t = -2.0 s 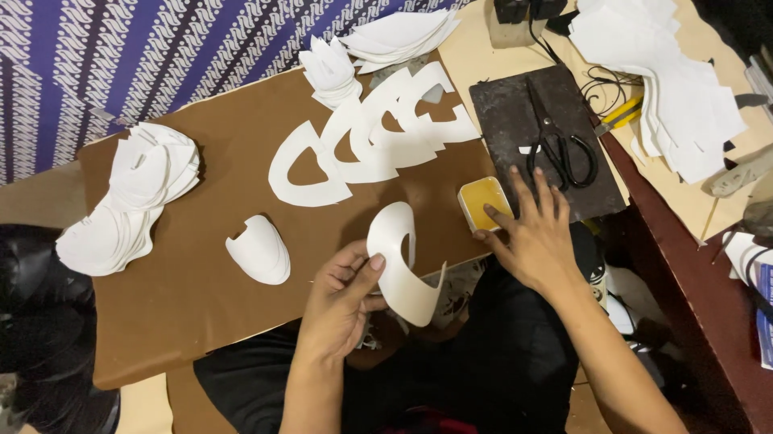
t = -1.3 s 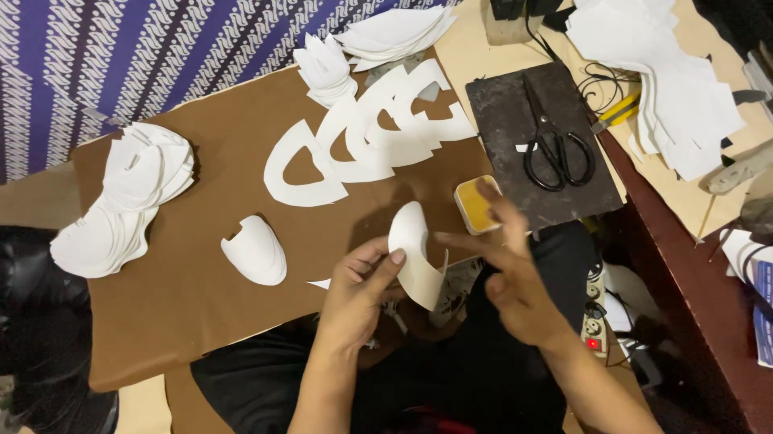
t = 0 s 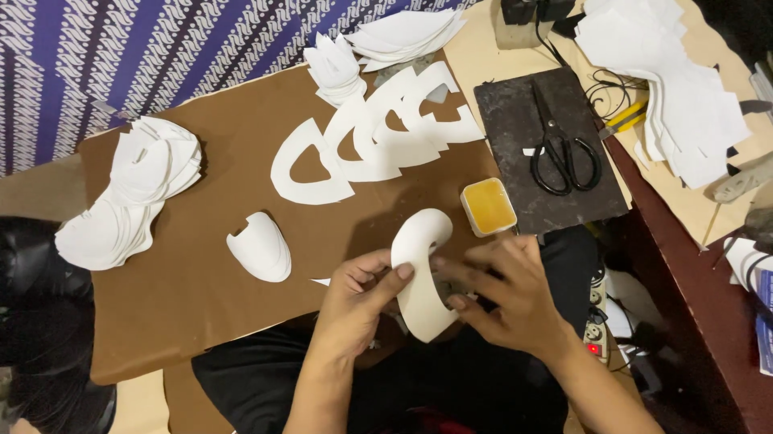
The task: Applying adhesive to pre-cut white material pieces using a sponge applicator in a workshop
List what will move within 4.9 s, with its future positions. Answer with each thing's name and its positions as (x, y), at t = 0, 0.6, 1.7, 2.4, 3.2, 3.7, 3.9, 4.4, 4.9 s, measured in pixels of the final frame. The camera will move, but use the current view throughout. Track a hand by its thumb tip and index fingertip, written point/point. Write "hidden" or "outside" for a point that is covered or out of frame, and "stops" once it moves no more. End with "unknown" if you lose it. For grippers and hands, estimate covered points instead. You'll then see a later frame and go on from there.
white U-shaped cutout piece: (415, 272) (419, 268) (377, 238) (411, 251) (411, 244) (424, 246) (416, 238) (417, 247) (423, 248)
left hand: (412, 268)/(423, 258) (423, 268)/(431, 252) (381, 257)/(380, 233) (419, 274)/(419, 245) (416, 259)/(423, 239) (418, 247)/(425, 229) (422, 267)/(419, 239) (406, 264)/(411, 260) (414, 258)/(428, 252)
right hand: (451, 297)/(438, 260) (442, 293)/(434, 260) (479, 242)/(483, 216) (505, 277)/(493, 233) (474, 297)/(431, 269) (447, 285)/(436, 260) (440, 270)/(442, 232) (443, 298)/(428, 265) (457, 299)/(426, 278)

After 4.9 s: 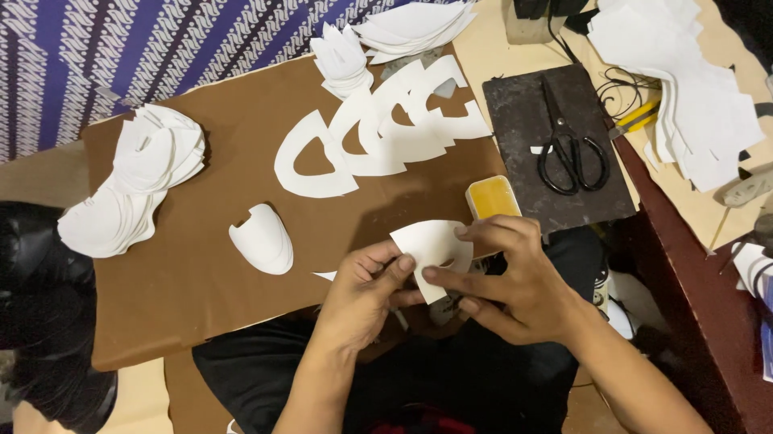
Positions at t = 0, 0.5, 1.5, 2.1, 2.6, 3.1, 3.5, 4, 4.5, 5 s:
white U-shaped cutout piece: (428, 245) (423, 243) (455, 214) (364, 142) (354, 158) (351, 164) stops
small stack of white notched pieces: (262, 240) (262, 240) (262, 240) (262, 240) (262, 240) (262, 240) (262, 240) (256, 237) (261, 231) (293, 233)
left hand: (418, 255)/(432, 248) (403, 251)/(419, 239) (387, 213)/(386, 199) (330, 118)/(329, 102) (323, 135)/(323, 121) (328, 151)/(320, 132) (377, 216)/(378, 201) (317, 242)/(295, 225) (284, 233)/(236, 246) (324, 223)/(275, 219)
right hand: (461, 297)/(430, 276) (473, 331)/(436, 315) (482, 206)/(556, 141) (396, 173)/(450, 142) (379, 181)/(425, 144) (408, 205)/(445, 168) (475, 232)/(492, 204) (488, 238)/(497, 218) (498, 239)/(506, 229) (495, 243)/(504, 225)

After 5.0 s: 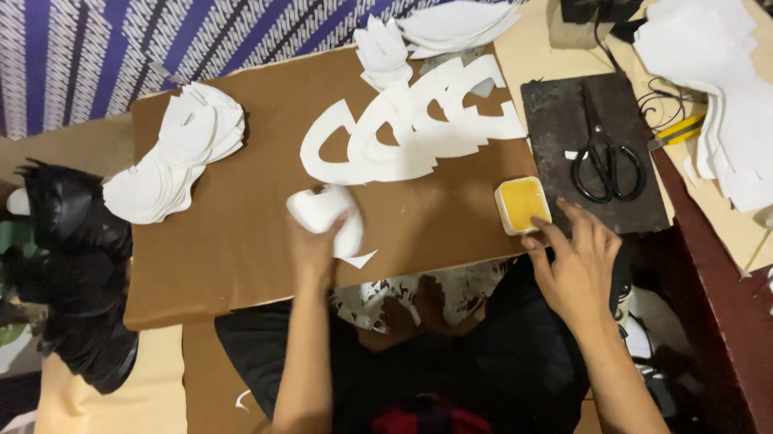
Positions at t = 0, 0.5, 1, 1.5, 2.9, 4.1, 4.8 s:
small stack of white notched pieces: (326, 213) (389, 221) (396, 220) (404, 225) (412, 206) stops
white rounded notched piece: hidden hidden hidden hidden (434, 238) (437, 216) (453, 240)
left hand: (357, 207)/(310, 198) (399, 217)/(360, 190) (426, 256)/(418, 232) (396, 218)/(384, 201) (466, 254)/(451, 247) (462, 227)/(450, 217) (434, 226)/(402, 193)
right hand: (525, 241)/(535, 225) (514, 240)/(534, 226) (521, 245)/(536, 224) (524, 247)/(543, 222) (497, 280)/(479, 257) (511, 250)/(489, 239) (488, 232)/(525, 179)

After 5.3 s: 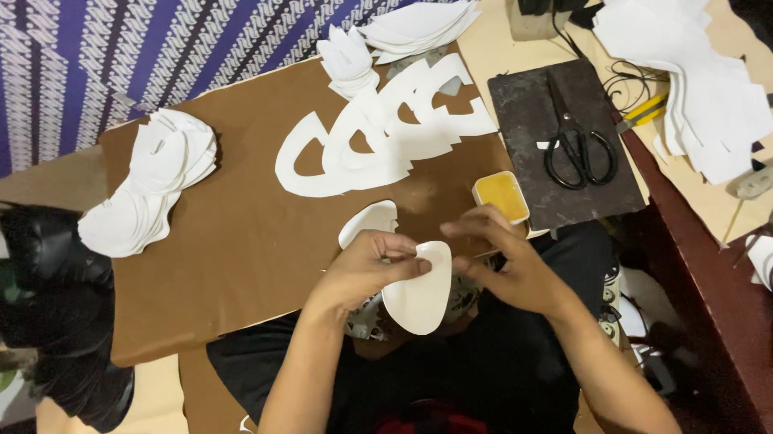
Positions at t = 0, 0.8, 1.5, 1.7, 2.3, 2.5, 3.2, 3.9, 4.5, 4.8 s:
white rounded notched piece: (419, 288) (422, 269) (410, 243) (408, 240) (405, 269) (404, 269) (408, 249) (413, 294) (408, 282) (406, 276)
left hand: (430, 272)/(432, 261) (422, 240)/(419, 239) (392, 225)/(388, 227) (387, 221)/(384, 226) (416, 260)/(416, 243) (417, 257)/(416, 239) (405, 243)/(396, 217) (413, 275)/(412, 266) (410, 260)/(405, 257) (406, 256)/(400, 254)
right hand: (452, 266)/(445, 229) (464, 245)/(440, 238) (474, 250)/(443, 249) (444, 266)/(444, 215) (452, 260)/(439, 241) (455, 256)/(437, 247) (425, 272)/(457, 212) (450, 262)/(424, 254) (448, 265)/(437, 262) (456, 281)/(450, 275)

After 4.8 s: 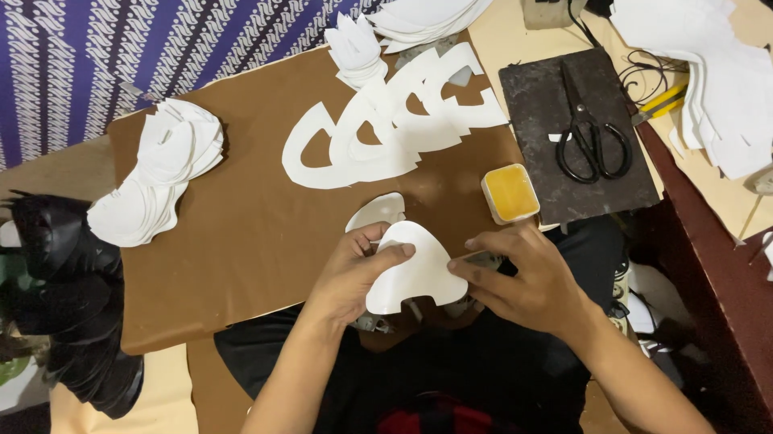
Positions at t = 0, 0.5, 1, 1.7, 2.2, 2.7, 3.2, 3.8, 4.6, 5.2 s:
small stack of white notched pieces: (374, 212) (374, 212) (374, 212) (374, 212) (374, 212) (374, 212) (374, 212) (374, 212) (390, 229) (370, 221)
white rounded notched piece: (414, 270) (428, 309) (418, 318) (427, 277) (416, 227) (453, 193) (462, 184) (469, 173) stops
small tub of yellow adhesive: (511, 193) (511, 193) (511, 193) (511, 193) (512, 192) (525, 186) (549, 178) stops
left hand: (414, 249)/(408, 247) (412, 295)/(423, 257) (440, 297)/(448, 277) (434, 253)/(433, 237) (409, 206)/(402, 202) (446, 174)/(436, 169) (456, 166)/(445, 161) (443, 182)/(439, 180) (383, 221)/(362, 215) (405, 219)/(377, 210)
right hand: (465, 275)/(459, 269) (481, 274)/(471, 276) (466, 264)/(462, 270) (478, 253)/(463, 252) (490, 227)/(556, 164) (514, 211)/(588, 164) (531, 207)/(618, 181) (529, 216)/(589, 176) (542, 228)/(554, 204) (552, 227)/(566, 203)

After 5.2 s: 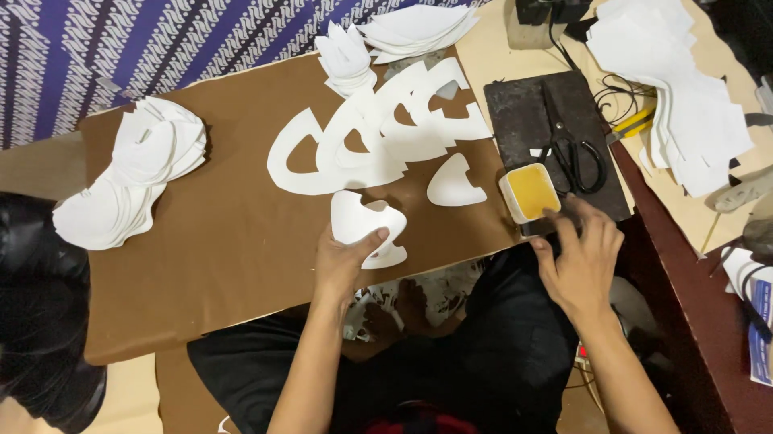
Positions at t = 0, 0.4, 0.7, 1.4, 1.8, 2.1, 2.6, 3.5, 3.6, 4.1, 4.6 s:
white rounded notched piece: (362, 221) (374, 231) (400, 247) (396, 247) (399, 250) (401, 248) (387, 240) (416, 320) (417, 324) (420, 296) (411, 275)
left hand: (392, 226)/(364, 217) (397, 230)/(381, 227) (420, 241)/(407, 236) (422, 270)/(407, 241) (427, 273)/(415, 247) (428, 274)/(415, 246) (396, 252)/(403, 227) (423, 296)/(423, 298) (427, 300)/(432, 295) (426, 270)/(432, 266) (402, 246)/(412, 227)
right hand: (533, 238)/(546, 214) (539, 228)/(559, 235) (462, 260)/(485, 199) (466, 276)/(444, 249) (475, 275)/(455, 255) (475, 275)/(449, 257) (476, 287)/(458, 254) (450, 289)/(442, 258) (453, 284)/(441, 263) (464, 281)/(444, 266) (477, 281)/(456, 268)

